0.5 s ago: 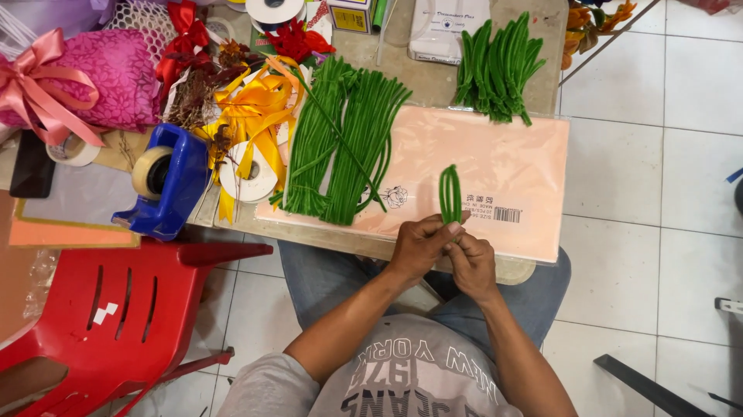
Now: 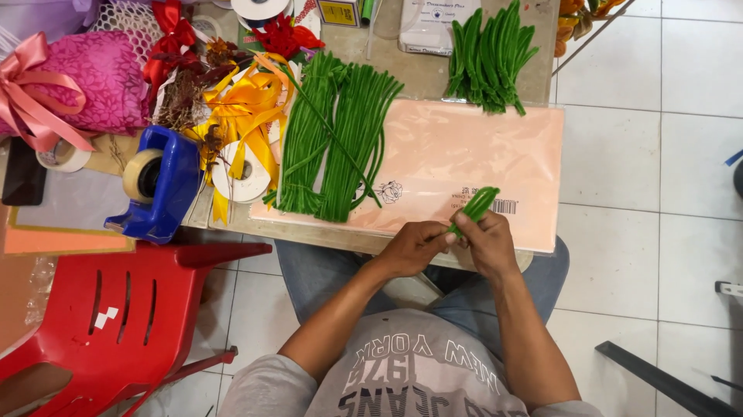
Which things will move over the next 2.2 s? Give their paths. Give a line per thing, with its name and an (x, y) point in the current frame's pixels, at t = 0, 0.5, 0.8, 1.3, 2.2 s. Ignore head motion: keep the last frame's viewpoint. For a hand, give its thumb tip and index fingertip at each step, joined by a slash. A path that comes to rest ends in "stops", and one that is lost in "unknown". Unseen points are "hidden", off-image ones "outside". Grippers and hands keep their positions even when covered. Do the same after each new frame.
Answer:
left hand: (455, 236)/(457, 244) (450, 235)/(456, 225) (453, 233)/(456, 228) (446, 230)/(449, 225) (447, 231)/(450, 217)

